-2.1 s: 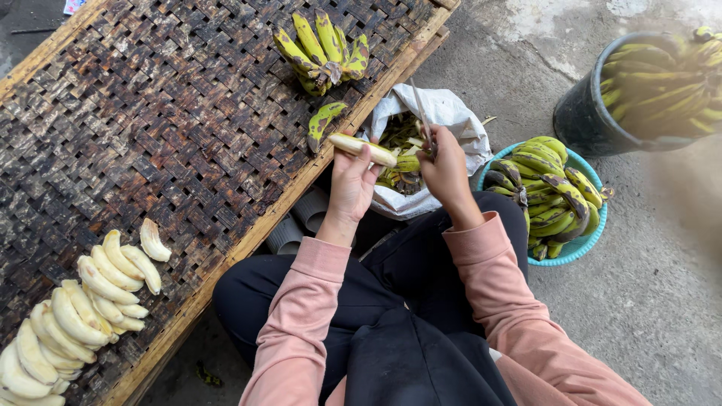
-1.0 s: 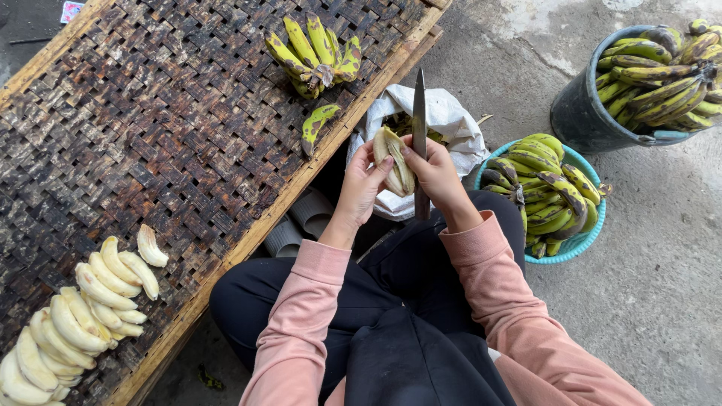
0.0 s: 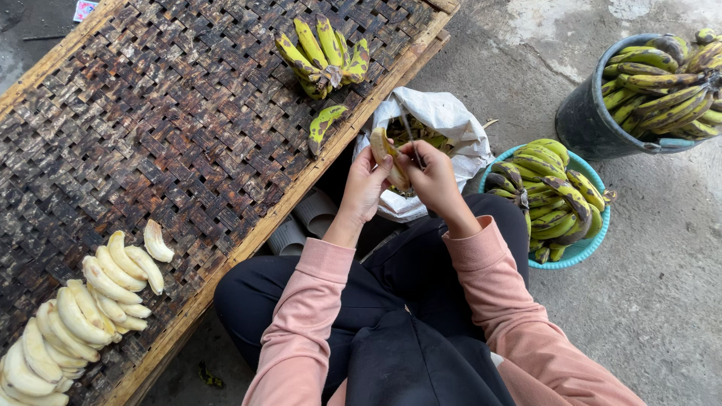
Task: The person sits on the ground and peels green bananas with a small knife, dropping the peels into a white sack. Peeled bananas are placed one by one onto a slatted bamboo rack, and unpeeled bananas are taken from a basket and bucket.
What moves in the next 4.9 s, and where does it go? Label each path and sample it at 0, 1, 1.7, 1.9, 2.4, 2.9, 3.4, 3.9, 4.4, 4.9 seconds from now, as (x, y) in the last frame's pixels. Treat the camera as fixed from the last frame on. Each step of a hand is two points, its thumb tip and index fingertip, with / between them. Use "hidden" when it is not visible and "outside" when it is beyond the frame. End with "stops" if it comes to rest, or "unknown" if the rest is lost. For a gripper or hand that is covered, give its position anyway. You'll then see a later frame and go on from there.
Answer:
small knife: (412, 143) (342, 198) (385, 166) (397, 157) (424, 138) (413, 124) (394, 145) (372, 171) (378, 159) (431, 136)
banana: (387, 157) (328, 166) (358, 174) (361, 178) (192, 187) (133, 226) stops
banana: (324, 123) (324, 123) (324, 123) (324, 123) (324, 123) (324, 123) (343, 144) (354, 150) (360, 146) (389, 174)
left hand: (391, 154)/(393, 140) (302, 146)/(314, 140) (337, 149)/(348, 141) (333, 152)/(352, 141) (198, 181)/(178, 173) (326, 136)/(300, 112) (350, 142)/(356, 136) (361, 143)/(362, 140) (373, 146)/(374, 142) (392, 175)/(399, 168)
right hand: (400, 157)/(400, 154) (363, 211)/(345, 180) (372, 190)/(358, 156) (370, 186)/(359, 152) (424, 152)/(438, 112) (414, 155)/(424, 122) (403, 166)/(414, 124) (383, 186)/(386, 142) (392, 176)/(395, 149) (431, 132)/(440, 118)

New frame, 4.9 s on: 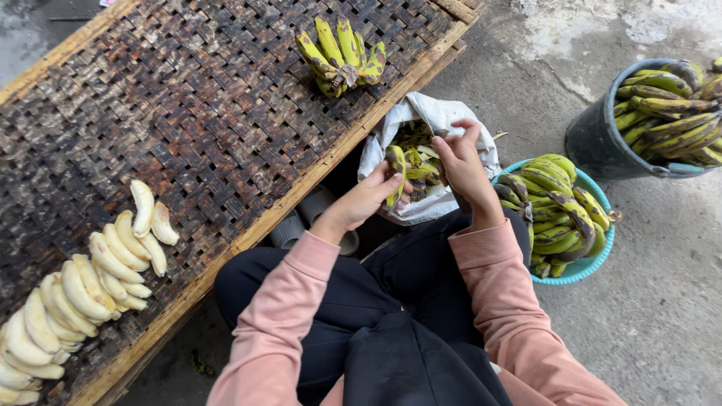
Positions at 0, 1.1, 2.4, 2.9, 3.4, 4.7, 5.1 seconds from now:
small knife: (440, 141) (430, 155) (434, 149) (432, 143) (451, 142) (430, 138) (351, 187)
banana: (396, 175) (384, 157) (406, 167) (407, 161) (386, 163) (344, 155) (337, 154)
left hand: (399, 176)/(407, 170) (396, 159)/(390, 137) (392, 157)/(405, 153) (415, 172)/(401, 147) (381, 151)/(388, 143) (324, 133)/(337, 128) (311, 138)/(329, 121)
right hand: (441, 137)/(450, 124) (443, 145)/(422, 151) (419, 154)/(417, 159) (418, 149)/(415, 150) (440, 143)/(431, 151) (422, 154)/(440, 136) (371, 201)/(358, 170)

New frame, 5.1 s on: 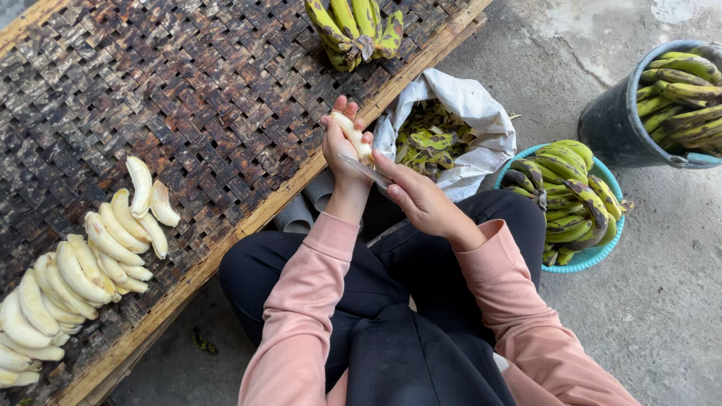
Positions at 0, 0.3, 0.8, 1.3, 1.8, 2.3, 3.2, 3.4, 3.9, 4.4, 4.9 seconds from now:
small knife: (368, 173) (367, 174) (367, 157) (401, 141) (431, 126) (427, 128) (426, 127) (454, 118) (484, 102) (482, 98) (447, 144)
banana: (351, 135) (350, 137) (371, 153) (387, 160) (256, 118) (110, 192) (124, 209) stops
banana: (390, 35) (390, 35) (390, 35) (390, 35) (390, 35) (390, 35) (390, 35) (390, 35) (393, 28) (393, 10) (417, 148)
left hand: (321, 116)/(341, 99) (321, 117)/(339, 105) (346, 122)/(363, 120) (362, 129)/(384, 120) (278, 125)/(257, 115) (150, 170)/(119, 159) (142, 123)/(142, 128) (325, 118)/(309, 123) (398, 55)/(420, 13) (394, 3)/outside (405, 143)/(423, 144)
right hand: (389, 189)/(376, 155) (388, 188)/(375, 156) (392, 180)/(383, 144) (397, 167)/(389, 130) (436, 148)/(446, 108) (435, 152)/(441, 118) (432, 147)/(440, 114) (454, 137)/(467, 104) (482, 126)/(499, 101) (480, 124)/(495, 98) (444, 146)/(442, 110)

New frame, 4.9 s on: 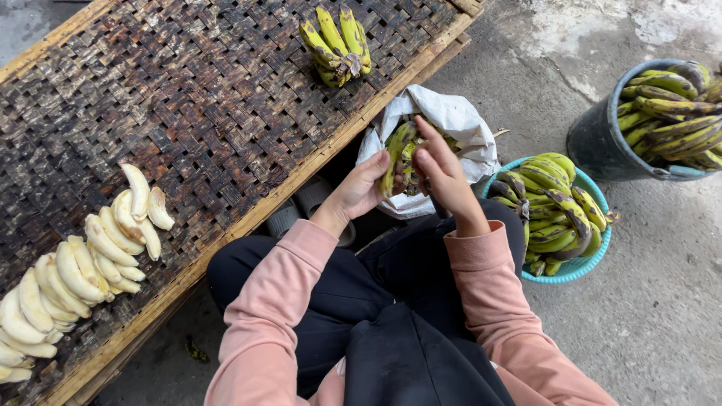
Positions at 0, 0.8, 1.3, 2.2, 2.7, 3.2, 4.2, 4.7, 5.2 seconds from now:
small knife: (423, 152) (394, 143) (427, 167) (375, 149) (451, 170) (370, 174) (429, 135) (424, 132) (413, 131)
banana: (394, 156) (369, 138) (325, 113) (348, 140) (381, 176) (372, 142) (377, 134) (393, 144) (364, 146)
left hand: (385, 151)/(402, 153) (380, 152)/(382, 133) (324, 118)/(317, 94) (370, 143)/(364, 134) (373, 178)/(403, 150) (362, 136)/(384, 136) (381, 141)/(387, 119) (395, 153)/(399, 132) (354, 140)/(366, 125)
right hand: (420, 154)/(419, 121) (395, 162)/(402, 137) (435, 147)/(420, 156) (383, 172)/(386, 139) (447, 133)/(453, 111) (387, 190)/(380, 148) (417, 138)/(412, 128) (410, 132)/(404, 136) (411, 150)/(420, 121)

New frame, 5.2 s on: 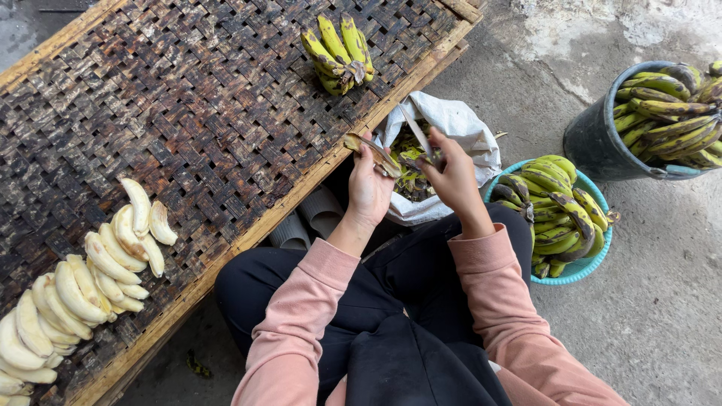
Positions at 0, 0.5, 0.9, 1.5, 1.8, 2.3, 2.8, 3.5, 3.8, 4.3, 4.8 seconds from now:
small knife: (421, 139) (417, 142) (423, 142) (431, 141) (440, 148) (448, 152) (455, 146) (469, 140) (416, 152) (436, 137) (423, 137)
banana: (372, 155) (389, 159) (391, 157) (403, 165) (405, 165) (408, 164) (387, 155) (400, 174) (402, 175) (386, 163) (392, 168)
left hand: (360, 148)/(370, 133) (374, 152)/(392, 135) (384, 156)/(396, 143) (389, 154)/(403, 144) (406, 160)/(404, 145) (393, 153)/(408, 144) (383, 150)/(379, 137) (375, 150)/(406, 149) (392, 155)/(407, 149) (379, 148)/(389, 150) (385, 151)/(403, 152)
right hand: (420, 158)/(428, 129) (411, 159)/(411, 159) (415, 156)/(422, 142) (419, 153)/(418, 155) (423, 151)/(418, 156) (433, 149)/(426, 151) (444, 148)/(446, 136) (445, 139)/(449, 136) (411, 168)/(412, 164) (437, 163)/(439, 149) (426, 157)/(429, 151)

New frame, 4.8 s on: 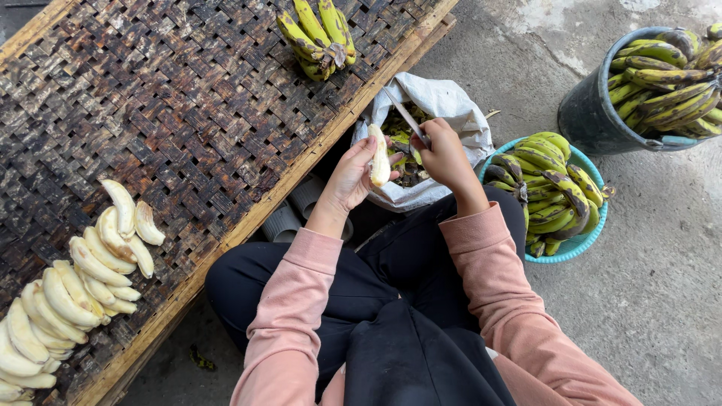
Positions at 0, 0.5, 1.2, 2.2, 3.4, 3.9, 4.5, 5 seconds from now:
small knife: (410, 121) (402, 129) (408, 132) (418, 131) (351, 153) (359, 124) (399, 105) (428, 106)
banana: (379, 155) (375, 153) (370, 152) (339, 149) (360, 144) (381, 154) (349, 157) hidden
left hand: (371, 137)/(390, 137) (365, 136)/(384, 136) (363, 136)/(372, 138) (317, 126)/(327, 110) (335, 107)/(351, 101) (356, 125)/(369, 111) (343, 123)/(352, 115) (123, 175)/(66, 160)
right hand: (414, 142)/(417, 135) (403, 149)/(409, 143) (418, 150)/(410, 149) (417, 134)/(421, 112) (381, 183)/(373, 143) (378, 171)/(381, 123) (416, 138)/(420, 95) (432, 131)/(452, 89)

